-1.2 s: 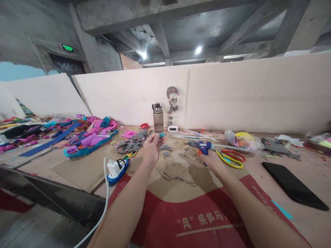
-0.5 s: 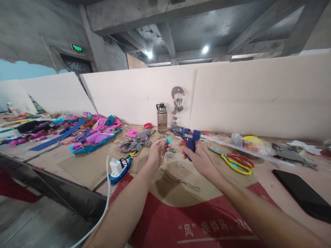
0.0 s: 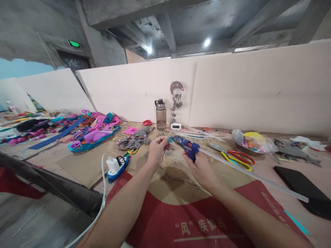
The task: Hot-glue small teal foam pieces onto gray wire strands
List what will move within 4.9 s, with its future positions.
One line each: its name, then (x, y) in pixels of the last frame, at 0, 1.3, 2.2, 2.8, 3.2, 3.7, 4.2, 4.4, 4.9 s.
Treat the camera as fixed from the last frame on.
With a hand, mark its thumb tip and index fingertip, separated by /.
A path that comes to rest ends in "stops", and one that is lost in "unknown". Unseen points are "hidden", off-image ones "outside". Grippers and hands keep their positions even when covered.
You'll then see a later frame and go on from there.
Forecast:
blue hot glue gun: (187, 147) (188, 148) (187, 148) (187, 148) (188, 147) (200, 149) (213, 164) stops
small teal foam piece on a gray strand: (170, 140) (171, 139) (171, 140) (171, 140) (169, 138) (172, 140) (183, 150) (184, 148) (185, 151)
left hand: (170, 138)/(169, 140) (169, 138)/(170, 139) (170, 137)/(170, 139) (170, 138)/(170, 140) (168, 137)/(167, 138) (170, 139)/(170, 140) (181, 149)/(183, 149) (183, 149)/(183, 147) (184, 150)/(183, 149)
right hand: (186, 154)/(184, 153) (185, 155)/(184, 149) (185, 156)/(183, 151) (185, 155)/(184, 155) (186, 155)/(185, 153) (199, 154)/(204, 156) (182, 154)/(186, 151) (186, 152)/(188, 150) (187, 152)/(188, 153)

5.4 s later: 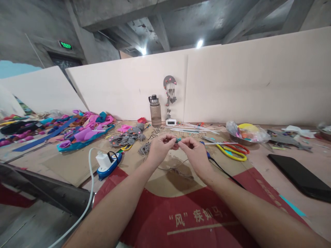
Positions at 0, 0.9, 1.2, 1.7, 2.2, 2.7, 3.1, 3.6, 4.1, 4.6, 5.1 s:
small teal foam piece on a gray strand: (178, 141) (180, 142) (181, 141) (181, 142) (181, 143) (180, 146) (183, 145) (184, 145) (183, 145) stops
left hand: (177, 139)/(176, 140) (180, 141)/(178, 143) (180, 142)/(178, 143) (179, 142)/(178, 143) (180, 143)/(180, 144) (180, 144)/(177, 147) (171, 138)/(172, 141) (167, 139)/(168, 143) (169, 136)/(170, 139) (169, 140)/(167, 139) (169, 141)/(169, 144)
right hand: (180, 143)/(180, 146) (181, 143)/(183, 147) (180, 143)/(185, 148) (180, 143)/(182, 141) (182, 143)/(184, 144) (180, 146)/(181, 148) (182, 142)/(187, 145) (184, 141)/(189, 145) (182, 142)/(187, 146) (182, 144)/(186, 146) (181, 144)/(184, 147)

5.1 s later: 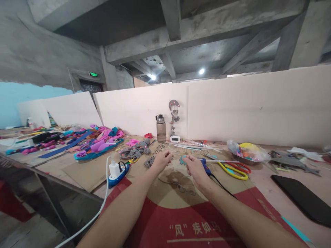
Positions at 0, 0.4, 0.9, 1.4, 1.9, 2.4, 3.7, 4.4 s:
blue hot glue gun: (204, 163) (204, 163) (204, 163) (204, 163) (204, 163) (204, 163) (192, 146) (181, 151)
small teal foam piece on a gray strand: (183, 161) (183, 160) (183, 158) (180, 157) (177, 158) (160, 147) (168, 148) (168, 150)
left hand: (172, 155)/(173, 158) (175, 151)/(177, 157) (182, 157)/(182, 159) (180, 155)/(179, 158) (177, 155)/(176, 157) (161, 145)/(160, 147) (166, 145)/(166, 148) (167, 146)/(167, 149)
right hand: (182, 157)/(185, 161) (183, 157)/(186, 161) (182, 156)/(184, 160) (180, 158)/(181, 158) (180, 159)/(183, 158) (167, 174)/(163, 177) (191, 158)/(191, 153) (181, 160)/(180, 153)

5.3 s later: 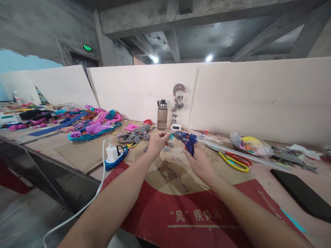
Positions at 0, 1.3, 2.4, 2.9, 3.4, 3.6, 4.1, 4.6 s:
blue hot glue gun: (187, 140) (188, 139) (187, 140) (194, 138) (194, 152) (195, 150) hidden hidden
small teal foam piece on a gray strand: (171, 137) (172, 137) (172, 138) (172, 137) (176, 139) (180, 140) (183, 144) (185, 143)
left hand: (170, 134)/(170, 137) (170, 134)/(171, 137) (171, 134)/(171, 137) (172, 134)/(171, 137) (175, 136)/(175, 139) (177, 138)/(177, 140) (185, 140)/(182, 142) (184, 140)/(182, 142)
right hand: (185, 149)/(184, 141) (186, 148)/(186, 142) (186, 150)/(183, 143) (190, 146)/(191, 145) (194, 150)/(198, 154) (183, 147)/(187, 145) (186, 145)/(186, 145) (188, 146)/(186, 145)

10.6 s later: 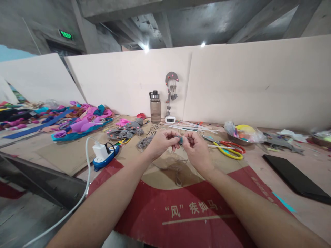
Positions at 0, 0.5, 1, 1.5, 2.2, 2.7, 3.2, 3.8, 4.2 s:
small teal foam piece on a gray strand: (180, 140) (181, 141) (180, 142) (179, 141) (181, 140) (176, 137) (147, 118) (145, 117) (153, 120)
left hand: (182, 139)/(181, 139) (182, 139)/(181, 140) (181, 141)/(181, 141) (180, 138)/(178, 140) (181, 140)/(180, 140) (175, 135)/(175, 135) (144, 116)/(143, 117) (144, 116)/(143, 117) (151, 118)/(150, 119)
right hand: (184, 138)/(184, 140) (183, 139)/(184, 141) (183, 139)/(183, 142) (183, 139)/(183, 140) (184, 138)/(184, 141) (179, 141)/(176, 146) (165, 163)/(161, 166) (185, 144)/(188, 145) (193, 149)/(194, 149)

